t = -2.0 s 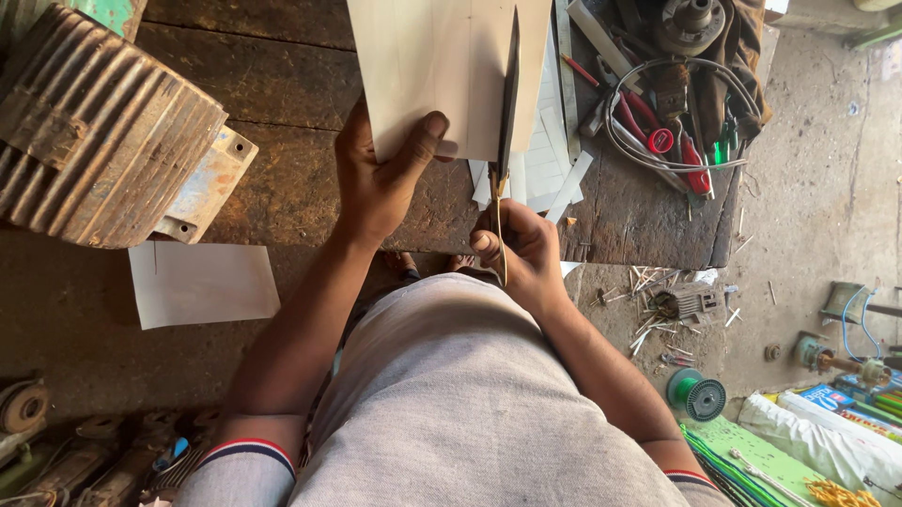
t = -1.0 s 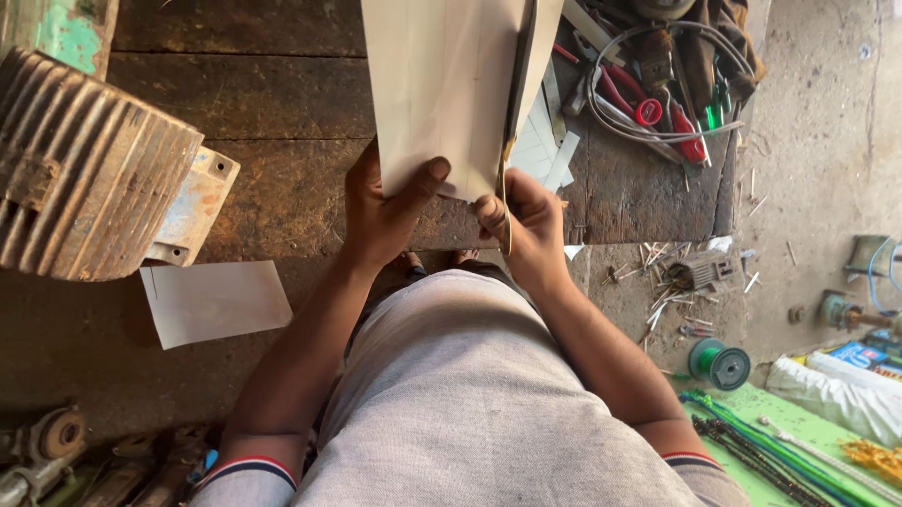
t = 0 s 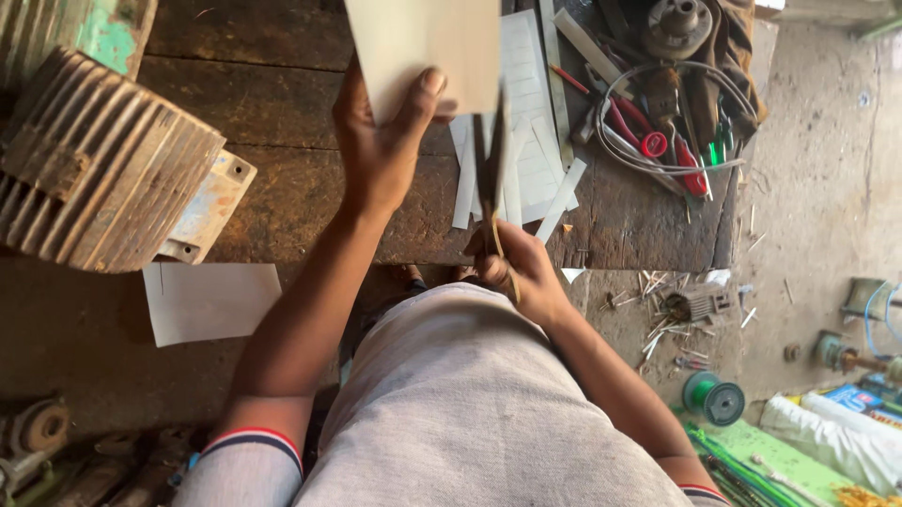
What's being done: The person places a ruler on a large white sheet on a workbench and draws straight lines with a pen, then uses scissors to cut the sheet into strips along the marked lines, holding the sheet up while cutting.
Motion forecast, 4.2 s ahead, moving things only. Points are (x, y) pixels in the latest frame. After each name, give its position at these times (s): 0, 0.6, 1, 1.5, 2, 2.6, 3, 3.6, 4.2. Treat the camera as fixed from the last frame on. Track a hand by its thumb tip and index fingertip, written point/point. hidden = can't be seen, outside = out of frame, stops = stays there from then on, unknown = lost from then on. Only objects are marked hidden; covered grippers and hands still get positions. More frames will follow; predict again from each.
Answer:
large brass-handled scissors: (489, 197) (488, 193) (491, 191) (500, 170) (510, 163) (502, 177) (510, 176) (525, 160) (551, 142)
white sheet with ruled lines: (426, 42) (442, 60) (448, 61) (462, 73) (475, 83) (465, 92) (479, 99) (488, 108) (508, 98)
left hand: (432, 84)/(422, 61) (445, 82)/(436, 56) (453, 81)/(440, 56) (470, 110)/(460, 82) (482, 138)/(471, 110) (433, 87)/(409, 45) (447, 108)/(415, 61) (464, 126)/(442, 83) (484, 104)/(477, 104)
right hand: (487, 271)/(472, 250) (467, 269)/(474, 258) (465, 261)/(484, 261) (474, 247)/(481, 246) (479, 238)/(484, 236) (477, 249)/(484, 251) (479, 245)/(490, 251) (491, 226)/(492, 225) (527, 195)/(519, 204)

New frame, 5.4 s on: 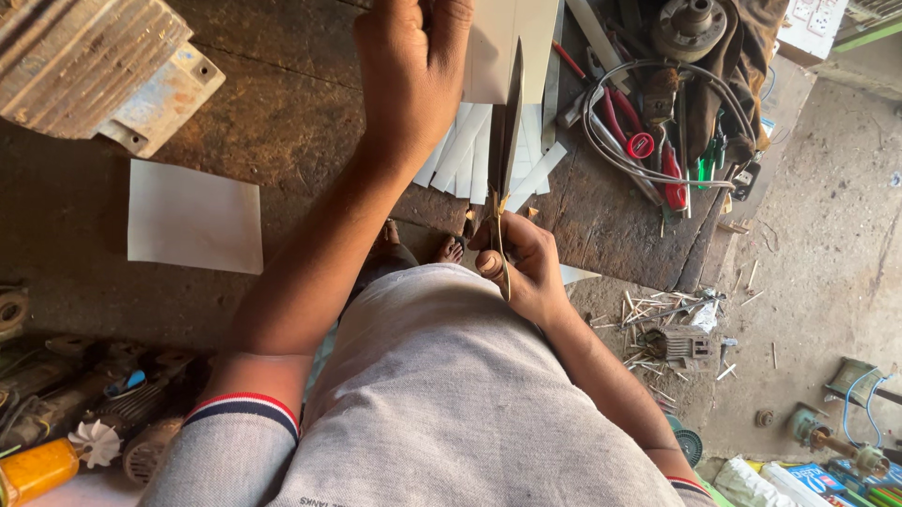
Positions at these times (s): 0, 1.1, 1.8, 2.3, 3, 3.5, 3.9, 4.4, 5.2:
large brass-handled scissors: (500, 183) (540, 169) (552, 159) (559, 148) (543, 148) (503, 191) (500, 196) (509, 189) (526, 181)
white sheet with ruled lines: (500, 42) (538, 83) (544, 90) (543, 96) (501, 91) (511, 65) (516, 73) (523, 92) (526, 105)
left hand: outside/(448, 14) (504, 59)/(495, 49) (519, 86)/(511, 90) (520, 101)/(512, 104) (471, 64)/(470, 67) (479, 14)/(470, 39) (478, 24)/(465, 52) (494, 50)/(492, 45) (509, 39)/(507, 42)
right hand: (480, 266)/(478, 246) (508, 252)/(506, 231) (516, 232)/(512, 219) (521, 218)/(520, 210) (526, 203)/(507, 198) (491, 276)/(483, 254) (482, 278)/(484, 263) (491, 270)/(487, 254) (497, 260)/(498, 249)

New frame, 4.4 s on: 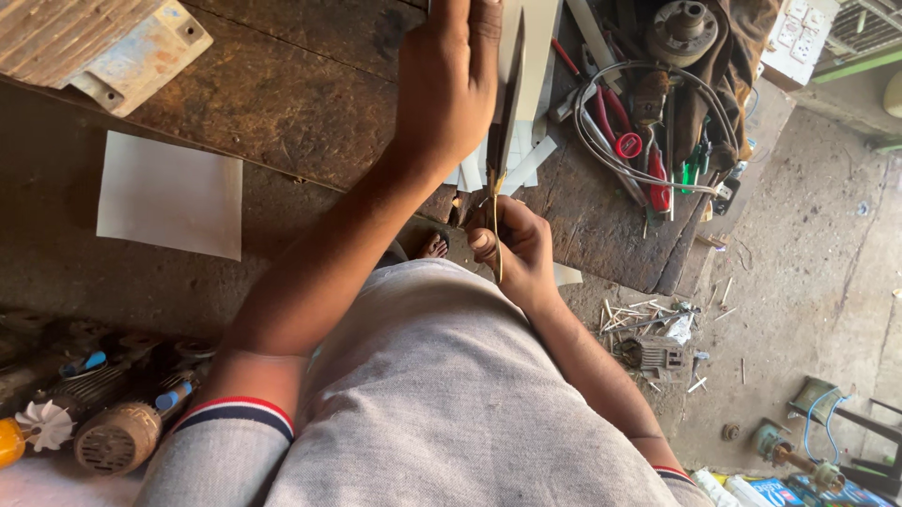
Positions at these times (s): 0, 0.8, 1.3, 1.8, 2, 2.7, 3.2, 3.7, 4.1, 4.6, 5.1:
large brass-handled scissors: (499, 162) (516, 155) (516, 151) (522, 149) (522, 146) (534, 120) (551, 133) (488, 121) (496, 113) (426, 87) (498, 91)
white sheet with ruled lines: (519, 54) (521, 69) (521, 76) (526, 85) (521, 91) (493, 85) (456, 104) hidden hidden hidden hidden
bunch of white paper strips: (476, 162) (476, 162) (476, 162) (476, 162) (476, 162) (476, 162) (476, 162) (476, 162) (454, 125) (439, 105) (496, 94)
left hand: (492, 3)/outside outside (516, 12)/outside (514, 44)/(506, 47) (510, 44)/(502, 49) (492, 32)/(497, 39) (438, 134)/(429, 98) (459, 85)/(459, 50) (360, 88)/(342, 45) (356, 106)/(312, 44) (359, 119)/(295, 40)
right hand: (476, 241)/(473, 230) (483, 234)/(484, 225) (483, 231)/(483, 224) (486, 219)/(487, 210) (484, 219)/(484, 210) (503, 178)/(498, 186) (514, 166)/(518, 185) (454, 152)/(481, 171) (475, 143)/(496, 153) (402, 125)/(436, 135) (468, 115)/(484, 134)

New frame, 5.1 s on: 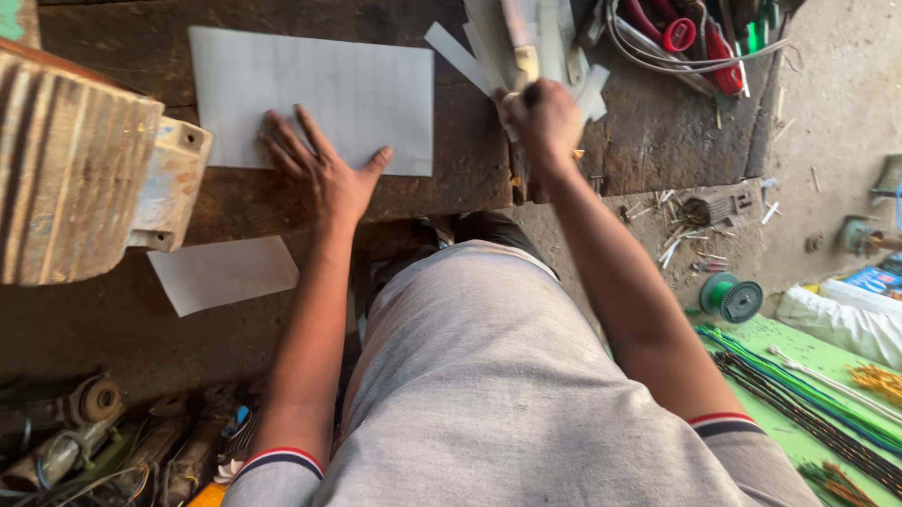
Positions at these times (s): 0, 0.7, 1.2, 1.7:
large brass-handled scissors: (524, 54) (458, 82) (446, 75) (447, 28)
wide white sheet with ruled lines: (316, 101) (296, 122) (312, 111) (225, 104)
bunch of white paper strips: (524, 59) (529, 83) stops
left hand: (394, 153)/(298, 104) (375, 140)/(306, 102) (366, 120)/(340, 130) (400, 174)/(363, 148)
right hand: (501, 95)/(524, 107) (442, 130)/(453, 128) (427, 126)/(434, 117) (425, 97)/(425, 92)

